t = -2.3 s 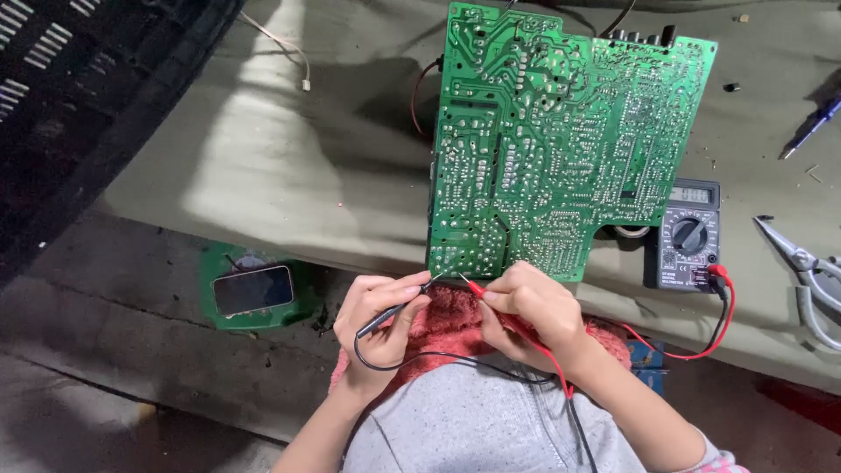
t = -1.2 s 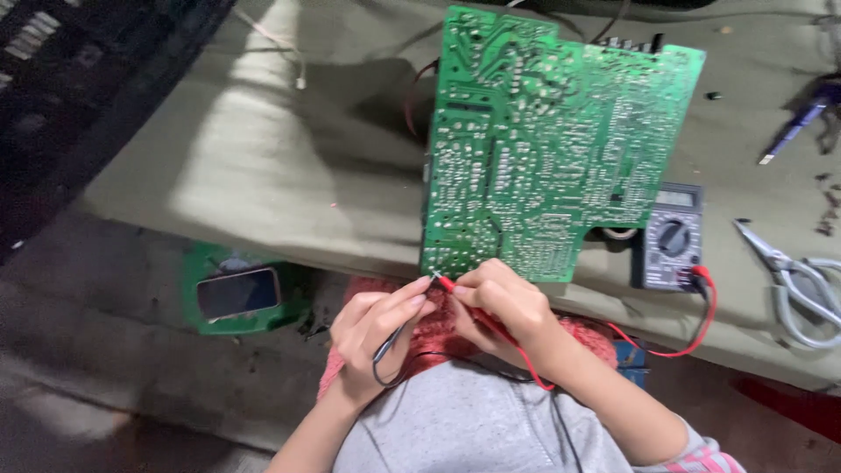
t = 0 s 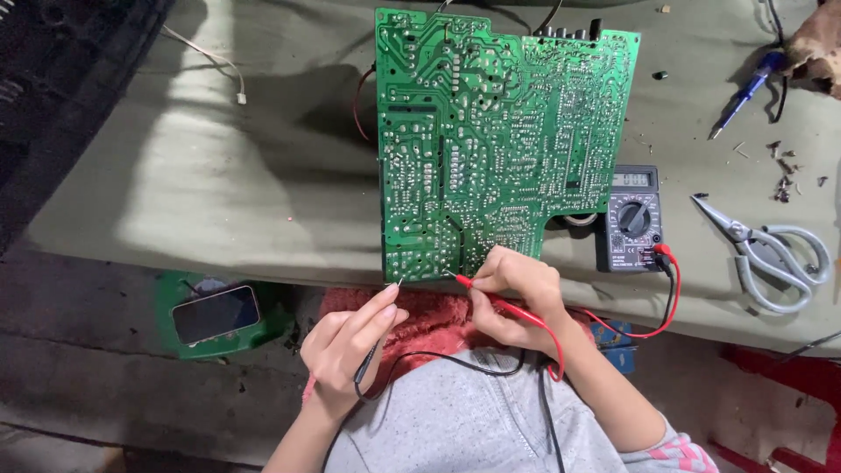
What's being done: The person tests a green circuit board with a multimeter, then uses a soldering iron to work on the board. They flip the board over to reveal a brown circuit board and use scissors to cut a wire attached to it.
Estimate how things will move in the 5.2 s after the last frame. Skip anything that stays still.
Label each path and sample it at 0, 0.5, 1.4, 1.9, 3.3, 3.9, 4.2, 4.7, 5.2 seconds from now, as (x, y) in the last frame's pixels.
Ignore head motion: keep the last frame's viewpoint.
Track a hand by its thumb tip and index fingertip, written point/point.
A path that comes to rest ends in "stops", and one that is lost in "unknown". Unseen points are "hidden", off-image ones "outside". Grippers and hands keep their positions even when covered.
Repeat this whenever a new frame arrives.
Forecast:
black multimeter probe: (373, 346) (375, 345) (409, 320) (412, 328) (410, 333) (419, 301) (419, 301) (420, 300) (442, 314)
left hand: (401, 306)/(392, 307) (404, 305)/(395, 305) (439, 289)/(435, 289) (436, 296)/(438, 294) (435, 300)/(441, 297) (445, 271)/(447, 271) (447, 272)/(446, 273) (446, 273)/(445, 271) (448, 287)/(452, 270)
right hand: (473, 288)/(481, 295) (475, 283)/(483, 293) (472, 282)/(482, 293) (472, 278)/(483, 292) (467, 279)/(476, 287) (472, 275)/(483, 289) (471, 275)/(482, 289) (471, 275)/(484, 288) (480, 271)/(500, 294)

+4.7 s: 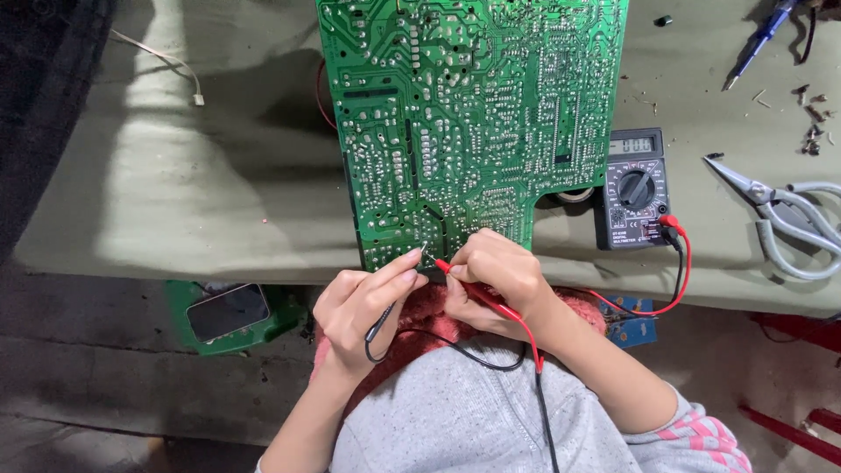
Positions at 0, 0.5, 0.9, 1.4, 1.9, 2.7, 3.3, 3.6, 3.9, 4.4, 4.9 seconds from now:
black multimeter probe: (392, 304) (412, 319) (410, 316) (402, 317) (398, 319) (390, 282) (389, 283) (364, 283) (364, 284) (359, 280) (367, 268)
red multimeter probe: (477, 292) (474, 299) (478, 295) (479, 280) (473, 286) (472, 285) (472, 286) (473, 285) (468, 280) (458, 278) (460, 281)
left hand: (419, 271)/(416, 271) (416, 290)/(424, 269) (426, 281)/(423, 273) (426, 278)/(418, 274) (424, 275)/(420, 275) (419, 248)/(415, 247) (417, 249)/(414, 250) (400, 253)/(394, 255) (401, 258)/(391, 261) (394, 251)/(386, 257) (401, 238)/(391, 241)
right hand: (447, 271)/(463, 284) (455, 268)/(476, 292) (460, 268)/(478, 291) (451, 260)/(461, 268) (443, 261)/(455, 270) (449, 258)/(459, 275) (449, 259)/(462, 278) (449, 262)/(459, 274) (437, 257)/(446, 265) (429, 260)/(437, 264) (433, 257)/(441, 271)

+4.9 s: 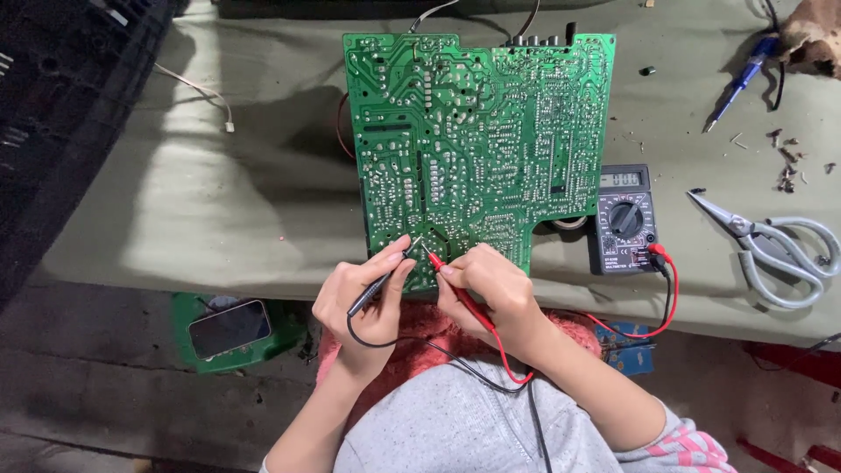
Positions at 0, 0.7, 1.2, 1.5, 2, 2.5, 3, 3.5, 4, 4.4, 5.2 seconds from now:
black multimeter probe: (380, 281) (387, 286) (393, 291) (391, 288) (395, 291) (460, 265) (471, 255) (475, 261) (477, 264) (478, 261) (486, 267)
red multimeter probe: (464, 296) (464, 296) (464, 294) (524, 273) (528, 265) (526, 268) (531, 269) stops
left hand: (412, 255)/(403, 257) (416, 260)/(411, 262) (419, 262)/(413, 264) (421, 260)/(412, 263) (422, 257)/(413, 259) (494, 241)/(484, 234) (500, 230)/(495, 225) (503, 234)/(497, 230) (506, 237)/(498, 233) stops
right hand: (440, 273)/(447, 286) (440, 273)/(450, 288) (439, 276)/(448, 288) (501, 255)/(509, 262) (507, 247)/(521, 253) (507, 246)/(526, 263) (512, 246)/(532, 263) (513, 248)/(533, 264) (514, 246)/(533, 266) (518, 246)/(533, 258) (514, 247)/(536, 269)

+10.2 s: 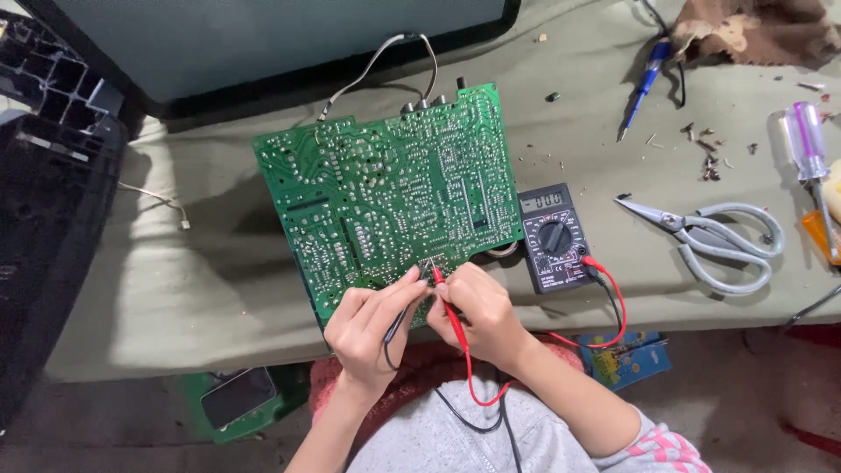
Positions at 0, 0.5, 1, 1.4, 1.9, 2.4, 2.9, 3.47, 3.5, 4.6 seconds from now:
black multimeter probe: (399, 314) (408, 361) (527, 317) (587, 270) (572, 277) (570, 293) (689, 148) (713, 65) (712, 67) hidden
red multimeter probe: (451, 311) (448, 326) (543, 276) (618, 250) (600, 251) (596, 266) (731, 129) (748, 47) (748, 47) (695, 35)
black digital multimeter: (555, 238) (555, 238) (555, 238) (553, 239) (551, 238) (551, 241) (676, 119) (685, 62) (684, 62) (683, 73)
left hand: (420, 291)/(421, 280) (419, 311)/(424, 310) (437, 313)/(426, 294) (427, 298)/(427, 286) (426, 294)/(432, 282) (421, 297)/(430, 286) (417, 297)/(430, 288) (420, 298)/(430, 288) stops
right hand: (438, 289)/(456, 307) (418, 333)/(416, 286) (519, 284)/(496, 242) (553, 240)/(579, 240) (550, 238)/(563, 249) (527, 269)/(561, 260) (654, 140)/(694, 121) (705, 65)/(713, 50) (702, 70)/(712, 51) (789, 58)/(821, 15)

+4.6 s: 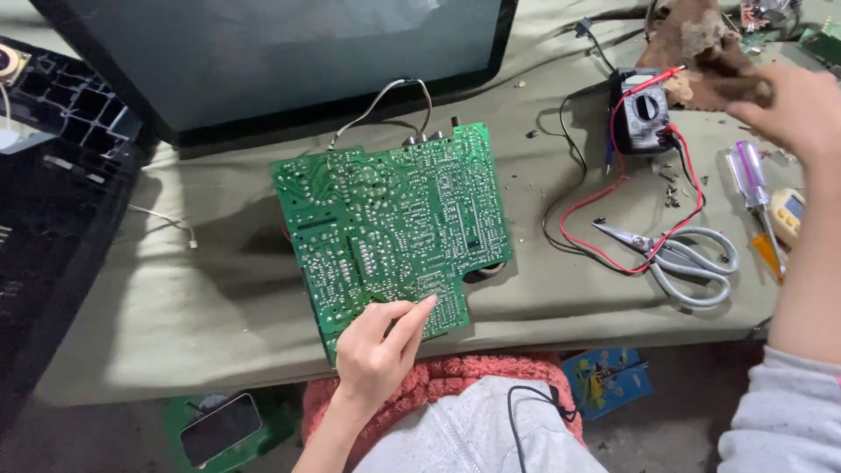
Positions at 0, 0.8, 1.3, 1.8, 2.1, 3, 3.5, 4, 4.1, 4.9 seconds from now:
green-handled soldering iron: hidden hidden hidden (726, 221) (556, 316) (415, 321) (506, 338) (490, 262) (460, 245) (409, 210)
green circuit board: (396, 234) (396, 234) (396, 234) (396, 234) (396, 234) (396, 234) (396, 234) (394, 255) stops
left hand: (420, 311)/(430, 300) (424, 309)/(434, 298) (420, 310)/(429, 299) (412, 313)/(424, 300) (428, 309)/(423, 297) (375, 305)/(368, 304) (397, 365)/(397, 310) (293, 305)/(270, 260) (294, 311)/(267, 268) (304, 313)/(274, 278)

